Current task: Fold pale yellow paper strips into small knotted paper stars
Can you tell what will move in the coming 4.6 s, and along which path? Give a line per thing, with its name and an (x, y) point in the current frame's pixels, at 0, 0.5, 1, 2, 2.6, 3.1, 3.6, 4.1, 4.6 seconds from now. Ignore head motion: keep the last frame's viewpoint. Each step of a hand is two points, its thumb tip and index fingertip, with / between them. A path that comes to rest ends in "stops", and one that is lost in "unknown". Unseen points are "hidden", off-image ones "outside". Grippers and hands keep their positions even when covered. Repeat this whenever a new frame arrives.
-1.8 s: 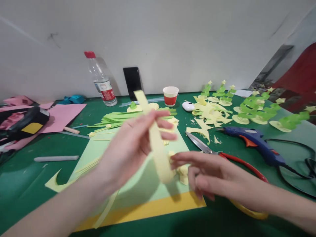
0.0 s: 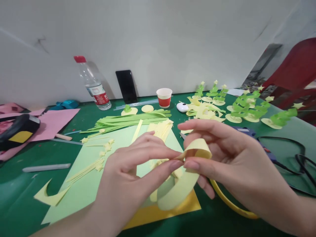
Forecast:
pale yellow paper strip: (190, 168) (194, 149) (174, 143) (166, 161) (184, 154) (183, 164) (176, 173) (180, 162) (179, 164)
left hand: (182, 160)/(191, 167) (186, 167)/(191, 166) (176, 155)/(175, 166) (171, 162)/(174, 183) (160, 165)/(181, 179) (179, 161)/(188, 157) (182, 170)/(185, 167) (176, 163)/(188, 152) (188, 168)/(188, 163)
right hand: (173, 172)/(176, 134) (174, 155)/(184, 135) (174, 165)/(187, 179) (169, 173)/(178, 163) (179, 164)/(187, 159) (176, 172)/(180, 145) (177, 183)/(177, 147) (175, 162)/(188, 163) (169, 173)/(193, 170)

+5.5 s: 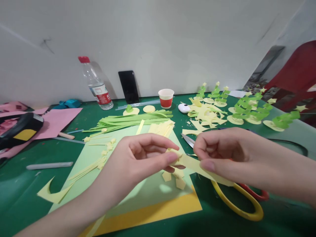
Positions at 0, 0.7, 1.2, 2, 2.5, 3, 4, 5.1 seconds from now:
pale yellow paper strip: (190, 163) (187, 176) (189, 182) (188, 181) (192, 179) (193, 187) (189, 181) (189, 179)
left hand: (179, 156)/(180, 154) (184, 167)/(185, 173) (182, 170)/(182, 178) (189, 178)/(186, 149) (191, 170)/(184, 200) (193, 175)/(184, 205) (174, 158)/(167, 197) (172, 161)/(165, 199)
right hand: (196, 165)/(211, 172) (195, 178)/(208, 191) (185, 170)/(198, 189) (180, 168)/(207, 185) (180, 158)/(195, 182) (176, 162)/(204, 186) (173, 165)/(194, 181) (185, 158)/(203, 200)

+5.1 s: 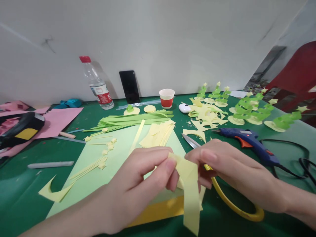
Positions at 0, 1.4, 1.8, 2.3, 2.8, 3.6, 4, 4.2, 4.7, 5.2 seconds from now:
pale yellow paper strip: (190, 179) (189, 181) (192, 172) (196, 180) (196, 184) (191, 179) (191, 180) (187, 179) (181, 173) (178, 179)
left hand: (173, 160)/(166, 198) (180, 166)/(182, 175) (179, 157)/(183, 158) (183, 159)/(184, 185) (182, 161)/(177, 193) (175, 159)/(170, 191) (176, 158)/(172, 188) (184, 161)/(176, 185) (177, 157)/(175, 182) (180, 162)/(183, 172)
right hand: (187, 157)/(205, 200) (182, 175)/(202, 192) (183, 167)/(211, 186) (183, 162)/(201, 193) (175, 166)/(202, 190) (188, 149)/(212, 186) (183, 161)/(217, 184) (184, 161)/(212, 184) (178, 165)/(198, 182) (179, 166)/(183, 176)

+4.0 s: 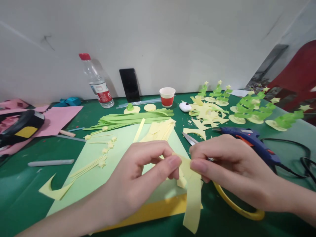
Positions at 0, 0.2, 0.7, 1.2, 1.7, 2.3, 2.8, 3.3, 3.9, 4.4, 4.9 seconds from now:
pale yellow paper strip: (193, 179) (188, 177) (182, 172) (179, 178) (184, 181) (189, 172) (192, 182) (191, 177) (187, 169) (189, 175) (171, 172)
left hand: (177, 156)/(173, 187) (185, 159)/(177, 184) (178, 155)/(176, 181) (181, 161)/(184, 170) (177, 158)/(179, 167) (175, 147)/(178, 163) (180, 158)/(178, 182) (179, 152)/(179, 171) (183, 163)/(185, 177) (179, 158)/(183, 190) (191, 165)/(180, 158)
right hand: (185, 160)/(219, 183) (185, 159)/(213, 183) (179, 163)/(200, 181) (180, 164)/(184, 175) (177, 172)/(187, 180) (182, 160)/(194, 177) (187, 161)/(211, 183) (183, 155)/(209, 178) (187, 150)/(200, 174) (185, 160)/(214, 176) (187, 156)/(204, 177)

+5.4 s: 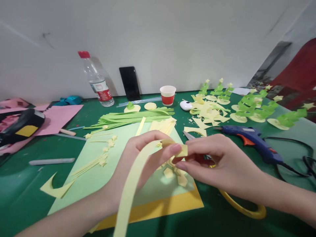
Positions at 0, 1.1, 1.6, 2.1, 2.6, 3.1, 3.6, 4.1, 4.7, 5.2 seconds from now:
pale yellow paper strip: (148, 151) (153, 150) (158, 134) (174, 139) (175, 140) (203, 146) (195, 136) (190, 137) (194, 142) (190, 147)
left hand: (180, 147)/(176, 160) (181, 144)/(177, 156) (177, 143)/(182, 151) (178, 145)/(179, 158) (178, 151)/(184, 161) (180, 159)/(186, 174) (182, 153)/(188, 163) (180, 153)/(186, 165) (184, 160)/(181, 185) (173, 158)/(180, 193)
right hand: (174, 160)/(199, 174) (181, 158)/(182, 178) (181, 155)/(205, 157) (180, 160)/(198, 174) (183, 161)/(201, 190) (187, 165)/(222, 195) (184, 153)/(190, 167) (184, 153)/(195, 164) (186, 163)/(204, 169) (184, 168)/(199, 172)

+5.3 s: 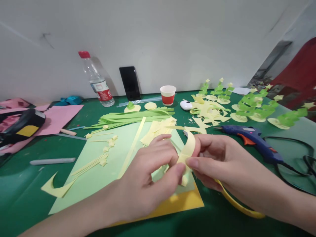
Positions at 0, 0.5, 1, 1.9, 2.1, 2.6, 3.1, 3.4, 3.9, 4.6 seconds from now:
pale yellow paper strip: (189, 147) (190, 135) (210, 133) (167, 136) (164, 135) (176, 139) (206, 167) (214, 111) (188, 132) (195, 131)
left hand: (176, 158)/(175, 192) (176, 151)/(167, 182) (176, 150)/(166, 174) (177, 146)/(181, 155) (177, 146)/(183, 154) (176, 154)/(187, 164) (178, 158)/(193, 169) (181, 149)/(183, 163) (175, 144)/(183, 148) (177, 148)/(186, 163)
right hand: (183, 167)/(195, 173) (189, 150)/(181, 167) (192, 156)/(188, 164) (182, 159)/(183, 169) (180, 158)/(194, 180) (189, 163)/(206, 187) (189, 166)/(216, 194) (181, 156)/(188, 158) (182, 153)/(191, 153) (181, 146)/(181, 156)

